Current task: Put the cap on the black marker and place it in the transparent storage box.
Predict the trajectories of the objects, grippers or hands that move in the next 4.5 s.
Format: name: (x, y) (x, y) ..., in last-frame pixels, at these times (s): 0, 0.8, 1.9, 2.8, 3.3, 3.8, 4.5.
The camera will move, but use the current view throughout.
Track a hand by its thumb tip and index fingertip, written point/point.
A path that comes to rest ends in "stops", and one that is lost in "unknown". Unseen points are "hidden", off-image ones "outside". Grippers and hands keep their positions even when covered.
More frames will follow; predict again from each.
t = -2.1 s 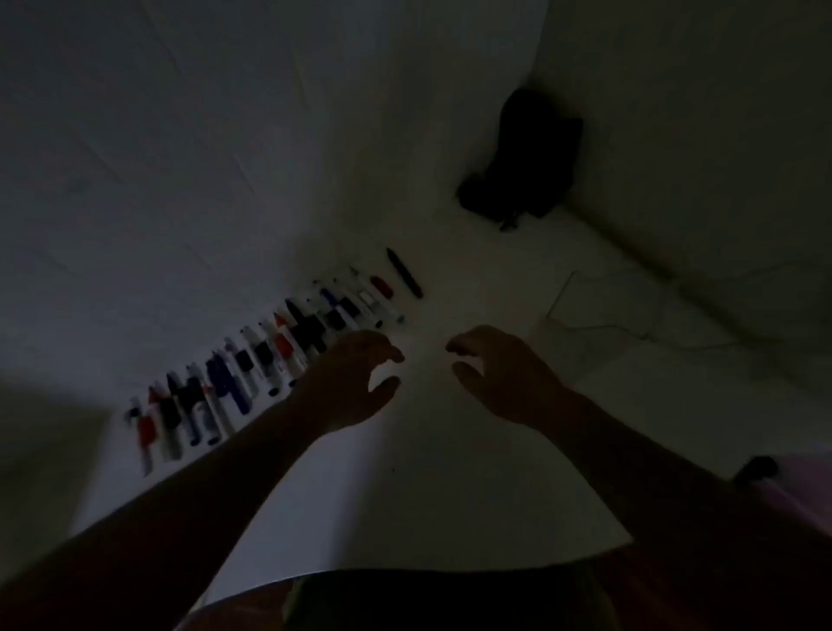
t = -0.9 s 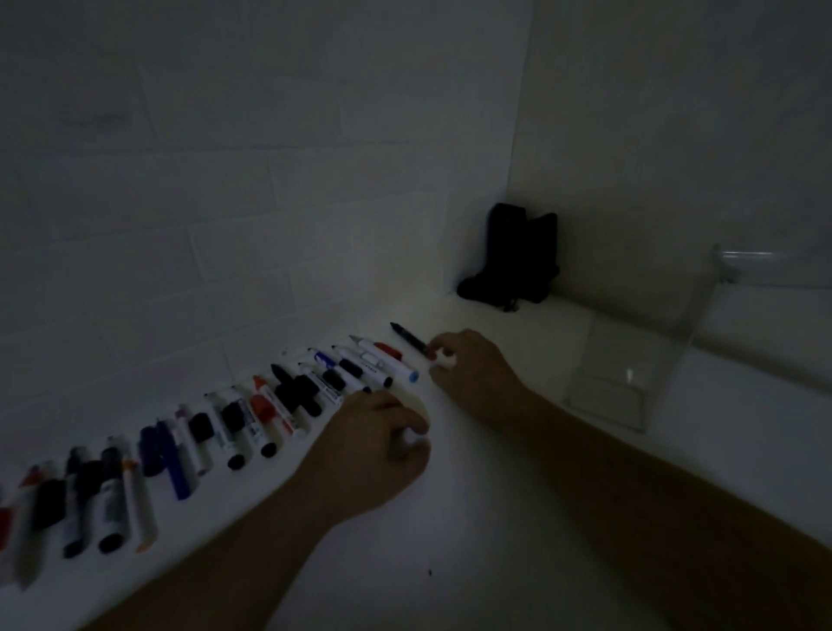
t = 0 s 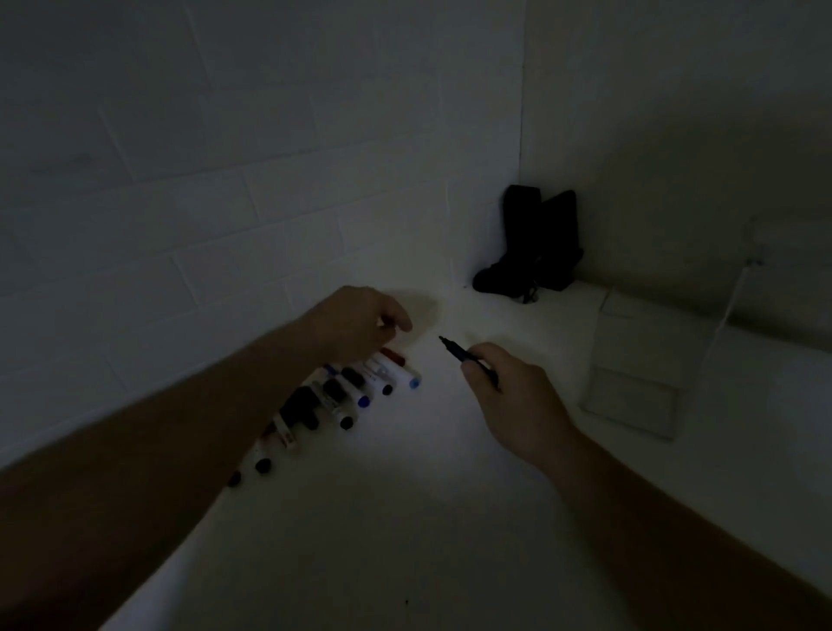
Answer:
slim black marker: (468, 360) (475, 356) (456, 386) (459, 374) (611, 299) (609, 347) (633, 359)
red marker cap: (393, 355) (403, 343) (416, 392) (427, 376) (596, 248) (618, 279) (647, 319)
transparent storage box: (657, 351) (657, 351) (657, 351) (657, 351) (657, 351) (657, 351) (618, 311)
left hand: (391, 325)/(408, 326) (389, 338)/(392, 336) (399, 384)/(413, 375) (414, 390)/(399, 370) (426, 408)/(427, 393) stops
right hand: (468, 361)/(462, 360) (476, 355)/(466, 358) (441, 392)/(437, 388) (439, 382)/(433, 363) (599, 259)/(596, 212) (589, 298)/(644, 241) (658, 335)/(599, 291)

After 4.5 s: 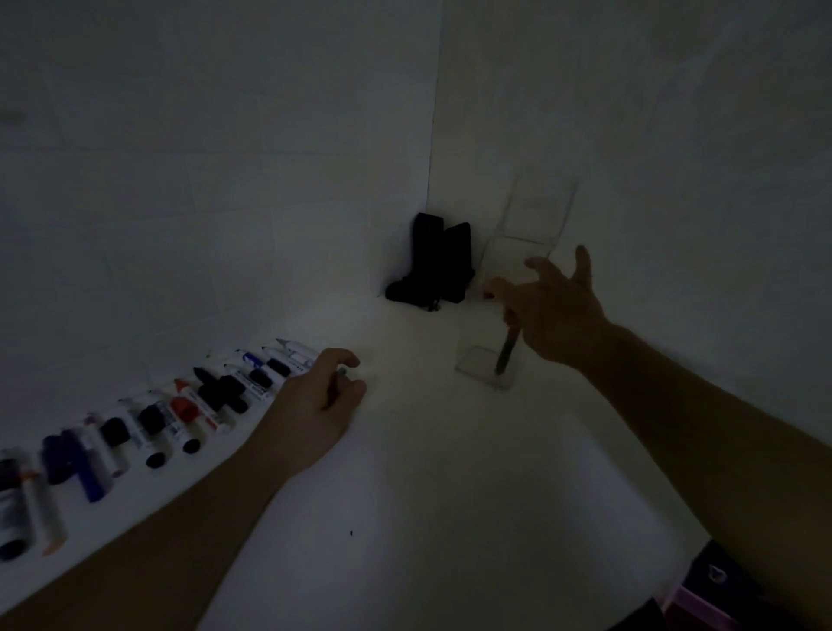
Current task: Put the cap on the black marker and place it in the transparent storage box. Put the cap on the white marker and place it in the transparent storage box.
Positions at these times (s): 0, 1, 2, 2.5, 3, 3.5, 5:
white marker with light blue end: (306, 353) (314, 354) (403, 356) (393, 367) (381, 385) (369, 396) (502, 313)
white marker cap: hidden hidden hidden (340, 387) (332, 390) (335, 396) (502, 284)
left hand: (359, 381)/(363, 369) (353, 425)/(318, 444) (319, 364)/(320, 342) (345, 383)/(353, 379) (339, 385)/(338, 389) (336, 399)/(342, 393) (372, 430)/(373, 428)
right hand: (528, 325)/(491, 292) (342, 383)/(333, 381) (411, 366)/(401, 364) (385, 360)/(386, 374) (370, 375)/(376, 384) (357, 389)/(367, 398) (512, 293)/(506, 279)

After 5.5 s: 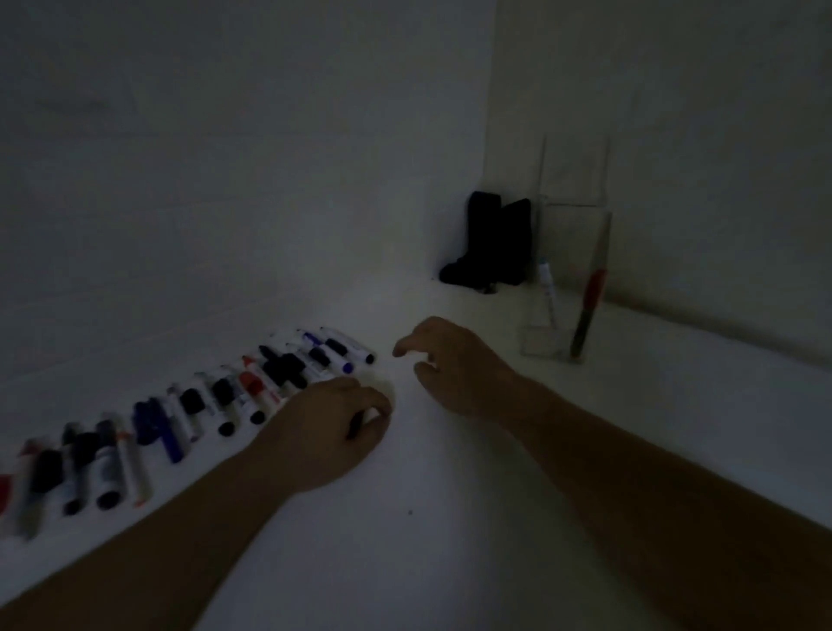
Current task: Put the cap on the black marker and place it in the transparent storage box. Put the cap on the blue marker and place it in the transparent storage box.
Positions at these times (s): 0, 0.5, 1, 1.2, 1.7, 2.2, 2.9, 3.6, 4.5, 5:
white marker with black tip: (348, 345) (387, 361) (431, 327) (437, 327) (429, 354) (424, 363) (417, 375) (594, 244) (558, 321) (558, 321)
black marker cap: (335, 346) (335, 346) (346, 351) (351, 353) (364, 359) (381, 371) (384, 374) (580, 222) (553, 282) (553, 282)
blue and white marker: (326, 351) (326, 351) (326, 351) (326, 351) (326, 351) (326, 351) (326, 351) (326, 351) (326, 351) (359, 345)
left hand: (384, 417)/(392, 413) (381, 412)/(390, 411) (354, 343)/(348, 324) (358, 327)/(352, 320) (360, 361)/(372, 353) (384, 372)/(394, 368) (376, 383)/(385, 379) (411, 407)/(418, 405) (390, 411)/(395, 413) (381, 423)/(346, 435)
right hand: (424, 364)/(401, 351) (404, 366)/(413, 355) (448, 354)/(436, 339) (452, 338)/(441, 327) (415, 342)/(427, 363) unknown

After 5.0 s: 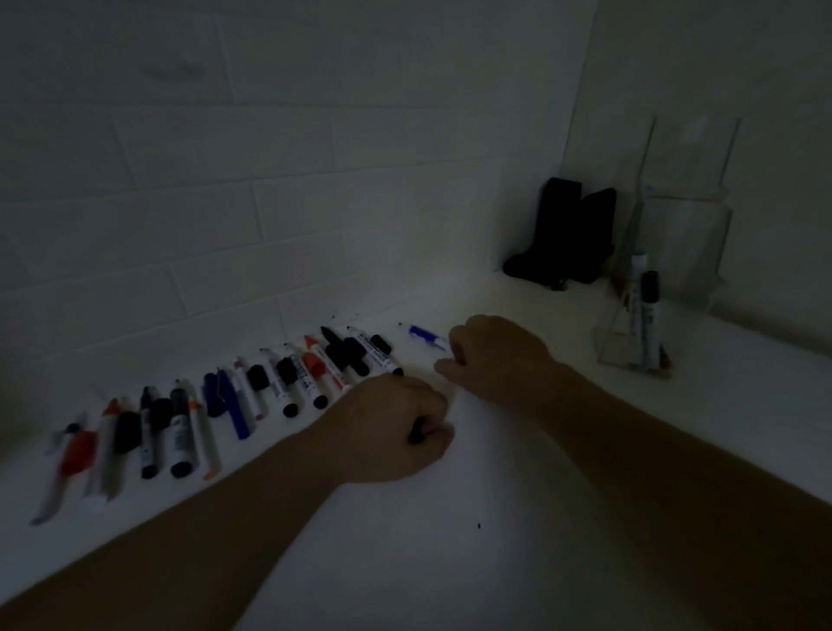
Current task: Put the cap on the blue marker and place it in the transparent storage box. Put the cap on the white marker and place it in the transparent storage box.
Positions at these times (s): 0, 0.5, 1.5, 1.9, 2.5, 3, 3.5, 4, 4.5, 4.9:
blue and white marker: (429, 338) (509, 323) (496, 358) (474, 370) (471, 370) (679, 220) (675, 322) (667, 328) stops
black marker cap: (380, 345) (380, 345) (418, 361) (425, 368) (421, 366) (724, 165) (657, 279) (643, 281) stops
white marker with black tip: (374, 351) (374, 351) (374, 351) (374, 351) (374, 351) (374, 351) (374, 351) (374, 351) (394, 349) (498, 322)
left hand: (448, 424)/(412, 433) (401, 318)/(400, 325) (417, 364)/(425, 354) (431, 373)/(437, 357) (428, 373)/(423, 364) (463, 418)/(454, 425) (465, 424)/(458, 424) (464, 420)/(424, 432) (455, 431)/(406, 441) (450, 408)/(426, 426)
right hand: (440, 359)/(463, 359) (492, 334)/(489, 303) (466, 353)/(474, 354) (449, 369)/(456, 367) (448, 366)/(435, 351) (704, 193)/(702, 178) (684, 297)/(671, 259) (580, 321)/(557, 277) (414, 368)/(421, 365) (484, 337)/(491, 317)

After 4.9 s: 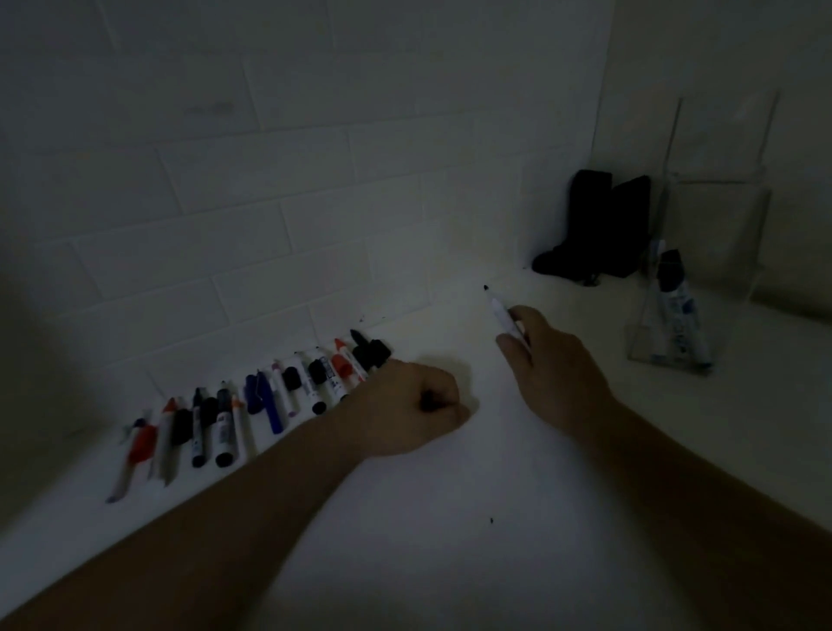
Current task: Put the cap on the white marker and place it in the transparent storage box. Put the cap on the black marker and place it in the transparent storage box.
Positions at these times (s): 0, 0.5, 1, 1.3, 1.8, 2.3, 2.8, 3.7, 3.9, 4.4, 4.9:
white marker with black tip: (507, 320) (511, 327) (501, 333) (493, 356) (480, 376) (474, 379) (643, 225) (679, 312) (685, 326) stops
black marker cap: (380, 350) (404, 352) (428, 355) (427, 363) (437, 374) (431, 376) (656, 173) (672, 271) stops
black marker: (365, 346) (365, 346) (365, 346) (365, 346) (365, 346) (365, 346) (365, 346) (365, 346) (365, 346) (384, 357) (478, 367)
left hand: (465, 405)/(442, 422) (406, 347)/(397, 334) (428, 358)/(434, 359) (424, 367)/(435, 355) (440, 382)/(448, 366) (434, 386)/(443, 378) (449, 395)/(445, 396) (433, 384)/(428, 371) (364, 386)/(362, 384) (352, 390)/(345, 396) (346, 364)/(348, 370)
right hand: (501, 336)/(510, 316) (502, 339)/(499, 330) (492, 335)/(492, 335) (479, 350)/(489, 363) (460, 370)/(471, 379) (457, 370)/(454, 370) (636, 205)/(644, 186) (596, 317)/(581, 288) (433, 379)/(416, 352) (395, 374)/(401, 361) (486, 376)/(469, 347)

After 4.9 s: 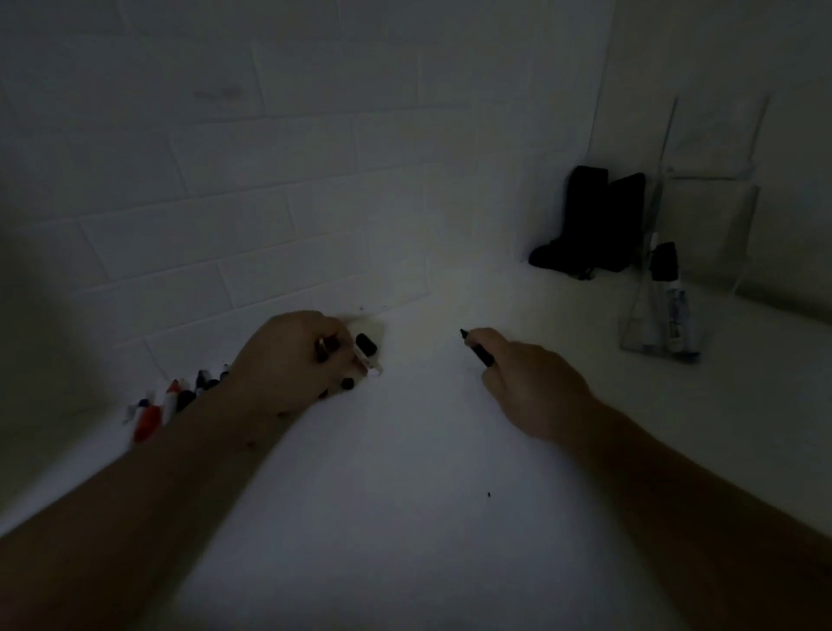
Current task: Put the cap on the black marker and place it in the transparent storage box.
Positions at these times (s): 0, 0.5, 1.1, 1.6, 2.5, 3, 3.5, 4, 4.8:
black marker: (478, 350) (494, 324) (498, 323) (522, 323) (493, 352) (498, 356) (495, 355) (501, 347) (690, 319)
black marker cap: (365, 345) (365, 345) (394, 339) (459, 333) (456, 352) (456, 353) (458, 350) (474, 348) (702, 252)
left hand: (350, 347)/(352, 354) (362, 325)/(388, 335) (381, 349)/(412, 338) (465, 345)/(468, 333) (459, 362)/(471, 348) (459, 359)/(475, 348) (459, 358)/(470, 353) (485, 360)/(479, 344) (493, 373)/(489, 364)
right hand: (485, 361)/(469, 333) (490, 337)/(495, 290) (493, 336)/(505, 286) (513, 323)/(510, 314) (480, 354)/(482, 349) (480, 350)/(482, 366) (475, 350)/(473, 351) (494, 343)/(487, 334) (679, 262)/(706, 245)

